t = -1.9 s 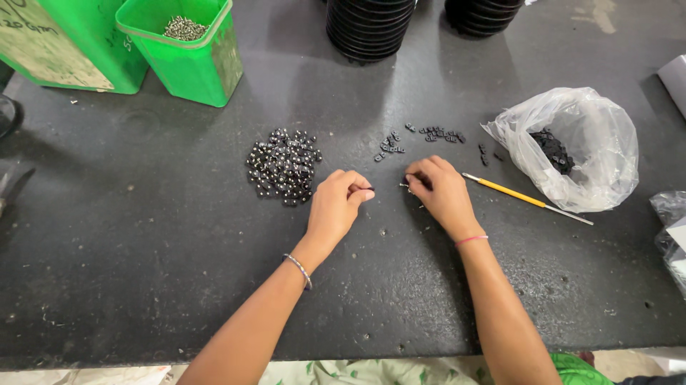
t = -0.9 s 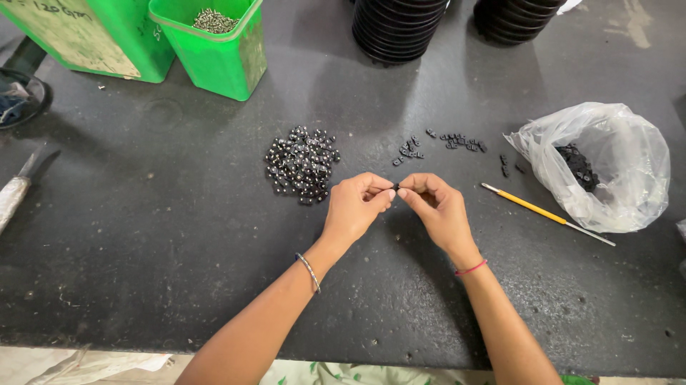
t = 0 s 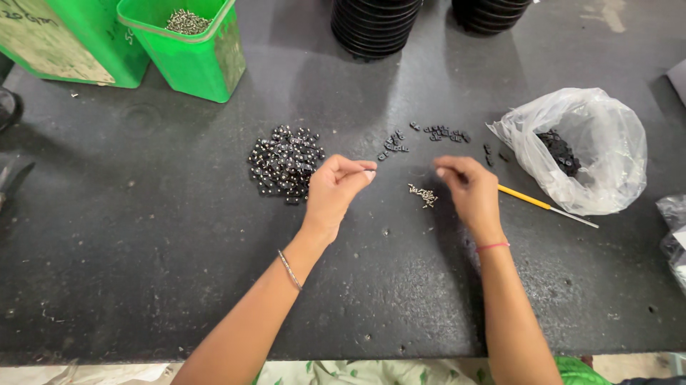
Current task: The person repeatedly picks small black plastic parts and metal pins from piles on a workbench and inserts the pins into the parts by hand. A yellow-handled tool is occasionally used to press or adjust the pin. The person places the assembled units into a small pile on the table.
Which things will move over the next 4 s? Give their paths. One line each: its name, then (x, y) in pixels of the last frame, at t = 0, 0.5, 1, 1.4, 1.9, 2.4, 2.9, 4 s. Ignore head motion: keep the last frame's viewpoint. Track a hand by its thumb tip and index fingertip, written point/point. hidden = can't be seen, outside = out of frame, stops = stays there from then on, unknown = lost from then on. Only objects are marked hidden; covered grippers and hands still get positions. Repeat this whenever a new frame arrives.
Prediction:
small black plastic part: (374, 171) (375, 172) (383, 178) (386, 181) (389, 184) hidden hidden hidden
bunch of loose black plastic parts: (427, 137) (427, 137) (427, 137) (427, 137) (427, 137) (430, 136) (368, 159) (360, 172)
small metal pin: hidden (410, 184) (388, 180) (388, 184) (390, 185) hidden hidden hidden
left hand: (369, 175)/(365, 171) (371, 180)/(373, 169) (378, 183)/(376, 178) (383, 187)/(382, 181) (387, 189)/(387, 184) (312, 159)/(305, 145) (337, 160)/(336, 153) (369, 186)/(371, 184)
right hand: (437, 170)/(436, 161) (412, 189)/(412, 179) (394, 186)/(398, 178) (395, 187)/(397, 181) (394, 187)/(392, 180) (448, 129)/(465, 107) (378, 170)/(368, 146) (413, 192)/(416, 182)

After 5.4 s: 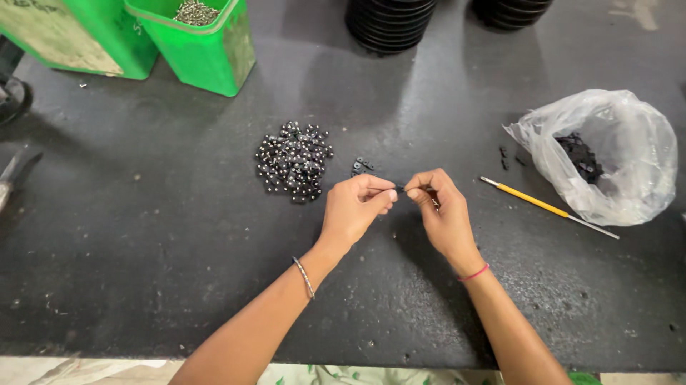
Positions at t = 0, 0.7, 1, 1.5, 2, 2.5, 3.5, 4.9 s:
small metal pin: hidden hidden hidden (418, 190) (405, 186) (403, 190) hidden hidden
left hand: (391, 194)/(391, 189) (401, 199)/(400, 194) (397, 192)/(397, 184) (389, 186)/(394, 174) (394, 189)/(392, 182) (398, 196)/(396, 190) (360, 185)/(380, 171) (394, 191)/(391, 187)
right hand: (412, 191)/(413, 187) (411, 194)/(408, 192) (443, 176)/(438, 168) (421, 195)/(421, 186) (411, 191)/(415, 185) (408, 192)/(414, 187) (450, 171)/(450, 164) (407, 190)/(409, 184)

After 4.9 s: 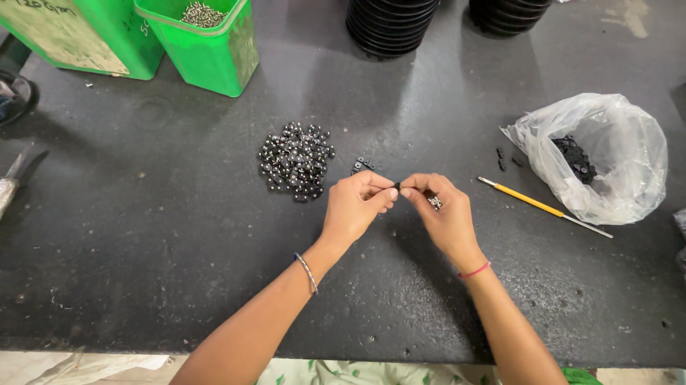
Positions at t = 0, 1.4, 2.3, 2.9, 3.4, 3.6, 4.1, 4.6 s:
small black plastic part: (397, 186) (381, 174) (382, 174) (381, 175) (400, 189) (401, 191) (402, 200) hidden
small metal pin: (400, 188) (382, 175) hidden hidden hidden hidden hidden hidden
small metal pin: hidden hidden hidden (414, 182) (403, 192) (403, 192) (403, 200) hidden
left hand: (393, 192)/(391, 188) (374, 177)/(372, 172) (386, 183)/(385, 175) (385, 182)/(383, 176) (399, 196)/(392, 192) (399, 198)/(393, 195) (399, 205)/(392, 200) (371, 177)/(365, 173)
right hand: (407, 191)/(408, 185) (450, 174)/(452, 161) (425, 193)/(427, 189) (420, 186)/(419, 177) (409, 194)/(409, 189) (409, 196)/(410, 192) (408, 201)/(406, 197) (409, 198)/(414, 172)

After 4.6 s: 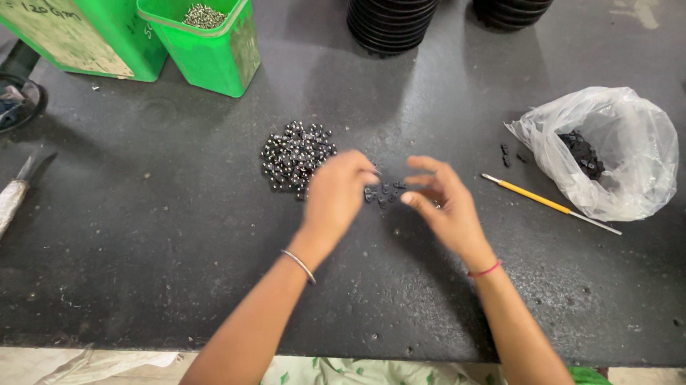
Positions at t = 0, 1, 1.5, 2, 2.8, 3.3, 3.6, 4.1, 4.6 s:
small black plastic part: hidden hidden (385, 185) (398, 190) (401, 193) (405, 193) (387, 179) (380, 173) (393, 178)
small metal pin: hidden hidden hidden (408, 191) (404, 196) (406, 194) (388, 179) hidden hidden
left hand: (374, 175)/(368, 171) (343, 186)/(338, 182) (383, 188)/(379, 183) (394, 198)/(394, 191) (398, 199)/(396, 193) (401, 198)/(403, 189) (381, 182)/(384, 175) (381, 180)/(385, 174) (389, 185)/(393, 177)
right hand: (413, 196)/(418, 170) (444, 193)/(446, 184) (447, 191)/(444, 187) (416, 196)/(414, 189) (408, 198)/(410, 191) (408, 193)/(412, 192) (446, 186)/(447, 179) (452, 205)/(450, 195) (458, 203)/(454, 189)

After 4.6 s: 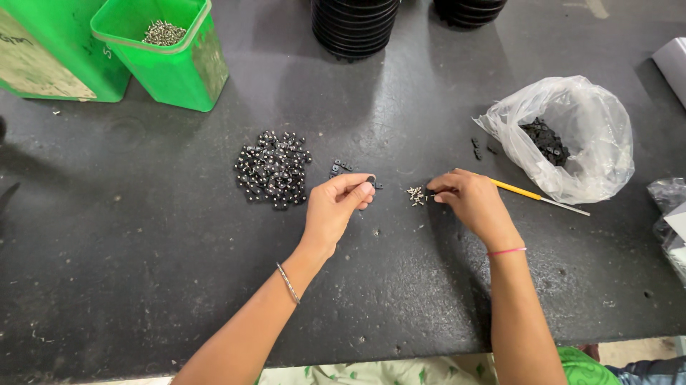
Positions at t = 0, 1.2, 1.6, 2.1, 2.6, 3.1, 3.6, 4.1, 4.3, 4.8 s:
small black plastic part: (371, 180) (386, 194) (386, 194) hidden hidden hidden hidden hidden hidden hidden
small metal pin: (431, 192) (388, 195) (387, 194) hidden hidden hidden hidden hidden hidden hidden
left hand: (367, 187)/(371, 178) (382, 200)/(380, 196) (383, 197)/(381, 193) (284, 167)/(283, 160) (336, 189)/(330, 186) (337, 195)/(332, 189) (332, 193)/(331, 188) (370, 195)/(370, 185) (375, 201)/(374, 192) (378, 201)/(376, 196)
right hand: (436, 198)/(432, 185) (395, 197)/(397, 189) (393, 197)/(390, 188) (434, 166)/(431, 156) (436, 182)/(437, 172) (423, 190)/(421, 183) (424, 192)/(426, 185) (390, 198)/(392, 191) stops

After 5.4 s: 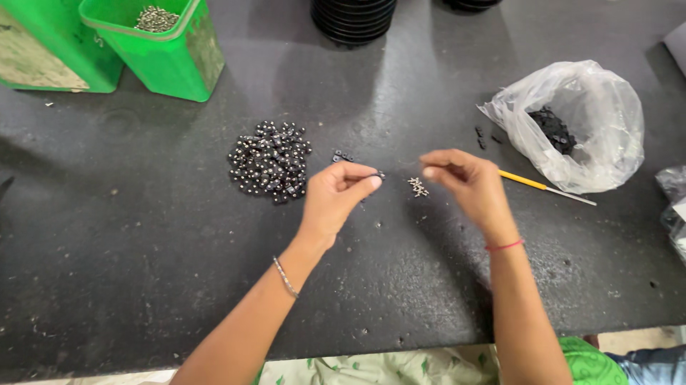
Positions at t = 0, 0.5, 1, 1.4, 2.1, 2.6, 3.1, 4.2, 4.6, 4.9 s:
small black plastic part: hidden hidden hidden hidden hidden hidden hidden (365, 175) (377, 177) (378, 179)
small metal pin: hidden (422, 189) (395, 177) (387, 184) (388, 187) (389, 185) hidden hidden hidden hidden
left hand: (375, 183)/(373, 176) (370, 182)/(373, 171) (376, 184)/(376, 175) (381, 189)/(380, 183) (383, 192)/(384, 187) (383, 192)/(383, 186) (282, 157)/(283, 135) (360, 175)/(365, 166) (370, 183)/(373, 174) (372, 185)/(374, 176)
right hand: (426, 176)/(424, 163) (429, 195)/(425, 187) (405, 181)/(405, 175) (395, 187)/(394, 181) (396, 192)/(392, 182) (397, 190)/(393, 182) (422, 164)/(426, 142) (420, 182)/(415, 173) stops

